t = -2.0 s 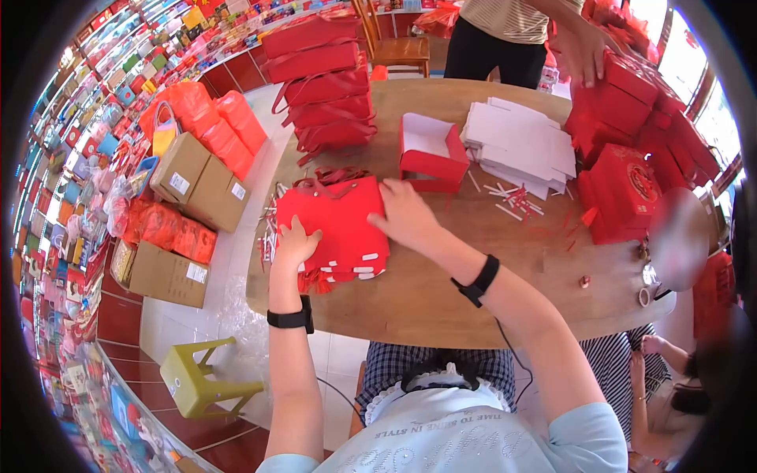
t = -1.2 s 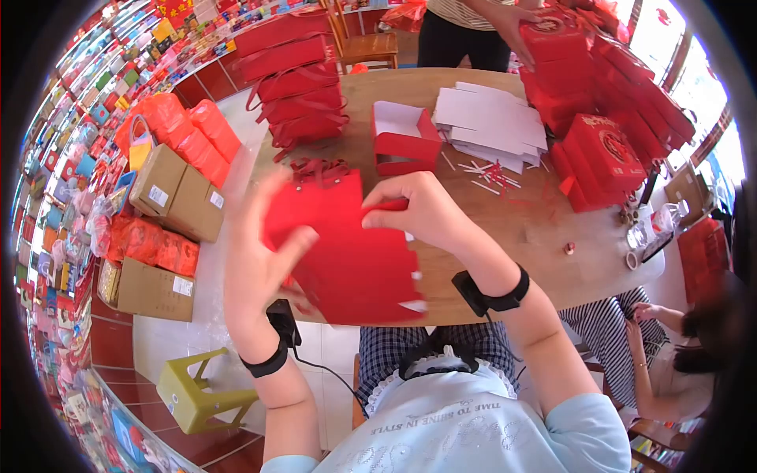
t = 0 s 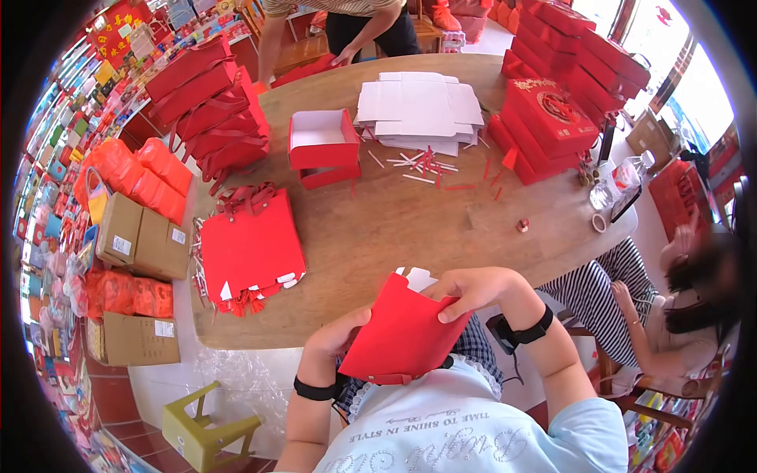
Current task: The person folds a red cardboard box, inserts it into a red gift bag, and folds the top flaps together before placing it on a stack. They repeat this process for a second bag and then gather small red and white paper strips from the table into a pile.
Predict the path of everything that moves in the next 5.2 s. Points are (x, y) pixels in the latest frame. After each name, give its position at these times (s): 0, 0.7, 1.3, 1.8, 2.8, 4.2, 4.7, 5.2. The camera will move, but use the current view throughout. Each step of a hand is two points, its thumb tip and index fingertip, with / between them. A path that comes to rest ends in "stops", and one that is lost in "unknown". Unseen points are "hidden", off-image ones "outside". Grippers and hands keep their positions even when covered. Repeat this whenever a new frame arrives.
red gift bag with gold emblem: (405, 329) (410, 272) (424, 264) (424, 266) (423, 268) (421, 277) stops
left hand: (371, 306)/(390, 307) (367, 284)/(359, 263) (361, 272)/(348, 235) (367, 268)/(358, 243) (369, 267)/(369, 255) (383, 273)/(381, 257) (381, 267)/(370, 229) (383, 281)/(363, 226)
right hand: (436, 317)/(421, 319) (459, 271)/(455, 259) (482, 257)/(475, 220) (472, 243)/(468, 226) (477, 241)/(470, 233) (464, 257)/(458, 244) (469, 249)/(460, 208) (475, 258)/(463, 227)

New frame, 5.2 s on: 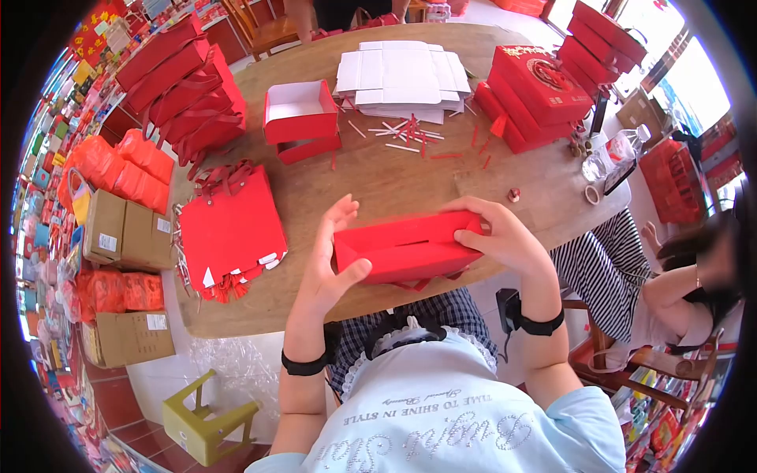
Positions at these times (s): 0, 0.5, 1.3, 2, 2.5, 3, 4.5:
red gift bag with gold emblem: (409, 248) (408, 243) (350, 208) (246, 251) (271, 227) (274, 209) (331, 205)
red cardboard tray, white inside: (300, 111) (300, 111) (300, 111) (294, 107) (299, 108) (332, 149) (344, 196)
left hand: (367, 258)/(342, 199) (384, 270)/(340, 199) (314, 248)/(310, 219) (198, 282)/(211, 260) (211, 239)/(223, 217) (218, 234)/(216, 214) (269, 222)/(259, 199)
right hand: (465, 229)/(452, 196) (468, 218)/(460, 176) (389, 280)/(373, 255) (326, 103)/(336, 111) (375, 113)/(372, 102) (410, 155)/(405, 134) (386, 173)/(382, 146)

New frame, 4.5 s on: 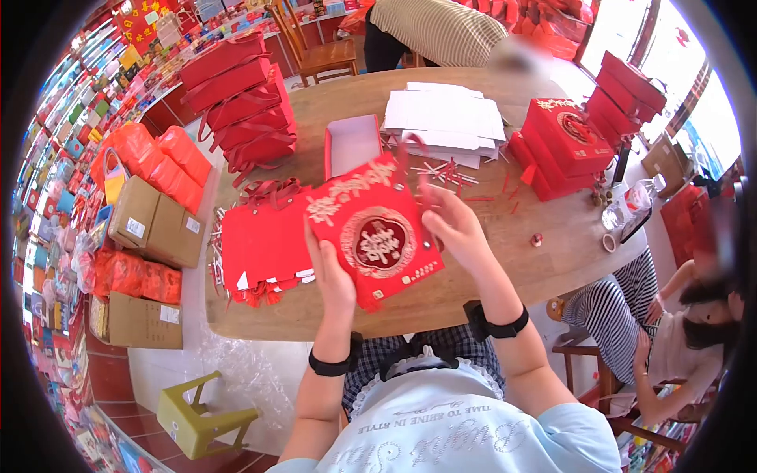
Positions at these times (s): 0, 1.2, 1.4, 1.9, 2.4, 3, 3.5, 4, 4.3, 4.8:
red gift bag with gold emblem: (374, 232) (579, 112) stops
red gift bag with gold emblem: (267, 240) (267, 240) (267, 240) (268, 236) (273, 263) (384, 248) (383, 260) (388, 273) (399, 291) (404, 315)
left hand: (321, 238)/(312, 216) (554, 141)/(528, 118) (431, 197)/(407, 167) (259, 248)/(232, 241) (233, 235)/(210, 203) (333, 262)/(324, 266) (340, 279)/(332, 279) (338, 291)/(331, 293) (354, 300)/(352, 290) (379, 326)/(405, 277)
right hand: (430, 210)/(428, 186) (612, 138)/(623, 125) (457, 170)/(460, 136) (277, 245)/(302, 212) (293, 235)/(295, 216) (423, 242)/(433, 204) (420, 243)/(428, 211) (434, 266)/(433, 230) (443, 294)/(440, 288) (456, 318)/(435, 310)

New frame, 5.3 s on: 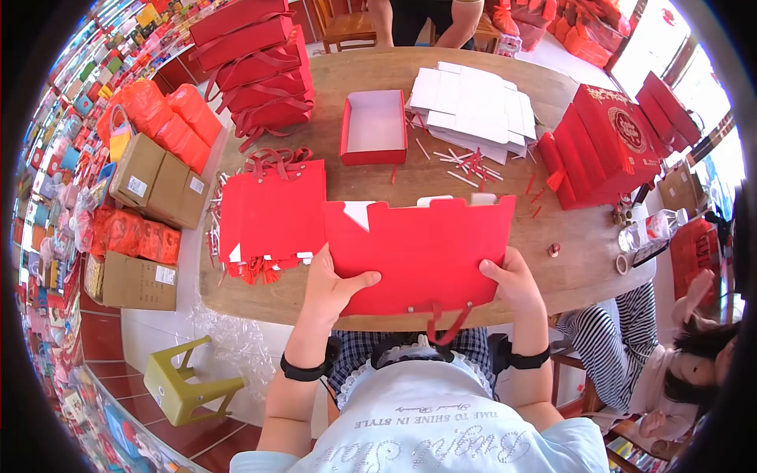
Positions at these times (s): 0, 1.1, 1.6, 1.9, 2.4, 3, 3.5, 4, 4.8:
red gift bag with gold emblem: (419, 257) (441, 266) (442, 270) (438, 270) (443, 275) (440, 275) (440, 274) (396, 274) (273, 259)
red cardboard tray, white inside: (374, 127) (374, 127) (374, 127) (374, 127) (374, 127) (374, 127) (374, 127) (374, 127) (361, 158)
left hand: (382, 277)/(365, 239) (389, 259)/(380, 233) (389, 261)/(383, 240) (386, 253)/(389, 238) (397, 265)/(393, 249) (396, 252)/(399, 240) (401, 257)/(405, 225) (357, 303)/(362, 254) (250, 258)/(227, 241)
right hand: (481, 266)/(469, 250) (496, 251)/(493, 222) (501, 251)/(496, 241) (502, 249)/(495, 235) (491, 263)/(495, 248) (484, 254)/(480, 239) (482, 252)/(472, 225) (437, 213)/(417, 186) (405, 165)/(412, 162)

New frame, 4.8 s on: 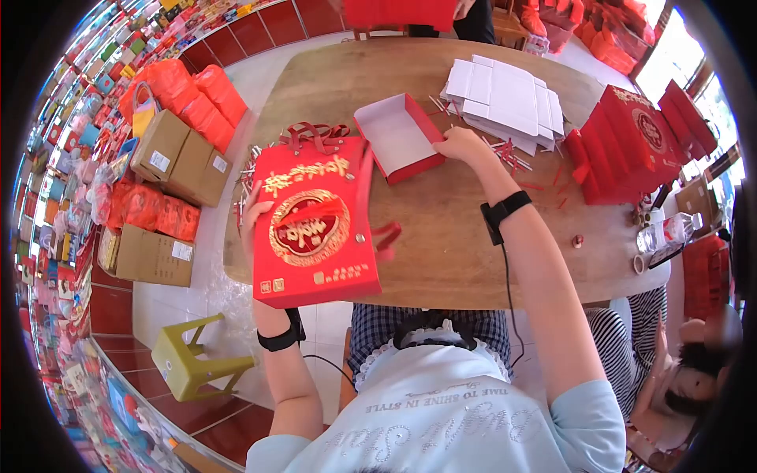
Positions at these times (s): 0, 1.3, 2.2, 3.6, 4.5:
red gift bag with gold emblem: (315, 222) (384, 228) (660, 106) (655, 116) (655, 116)
red cardboard tray, white inside: (400, 137) (439, 211) hidden hidden hidden
left hand: (289, 220)/(268, 201) (355, 223)/(331, 204) (668, 126)/(645, 93) (407, 110)/(394, 94) (469, 121)/(439, 100)
right hand: (441, 147)/(448, 146) (447, 229)/(436, 224) (695, 142)/(690, 141) (476, 127)/(501, 116) (526, 143)/(560, 137)

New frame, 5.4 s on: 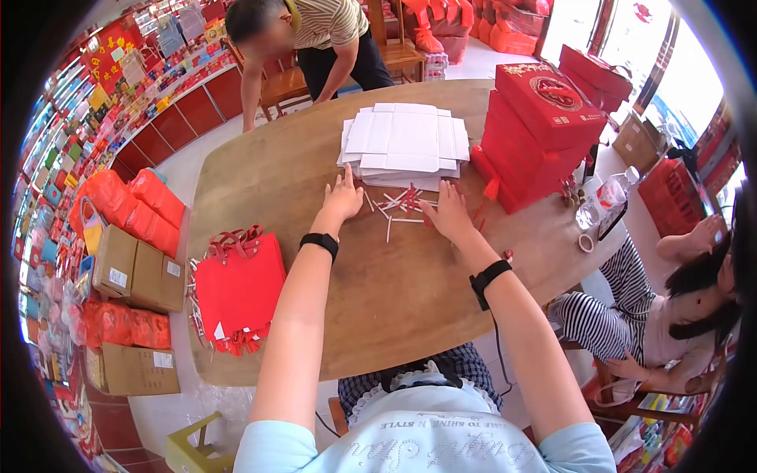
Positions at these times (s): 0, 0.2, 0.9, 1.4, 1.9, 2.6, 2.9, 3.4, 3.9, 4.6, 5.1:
left hand: (360, 190)/(345, 163) (359, 194)/(352, 166) (362, 171)/(365, 164) (355, 169)/(363, 162) (360, 168)/(361, 164) (346, 172)/(344, 171) (342, 192)/(337, 186) (368, 198)/(350, 184) (374, 196)/(353, 178) (409, 218)/(396, 189) (412, 213)/(402, 192)
right hand: (420, 204)/(445, 182) (420, 202)/(442, 179) (408, 191)/(409, 173) unknown

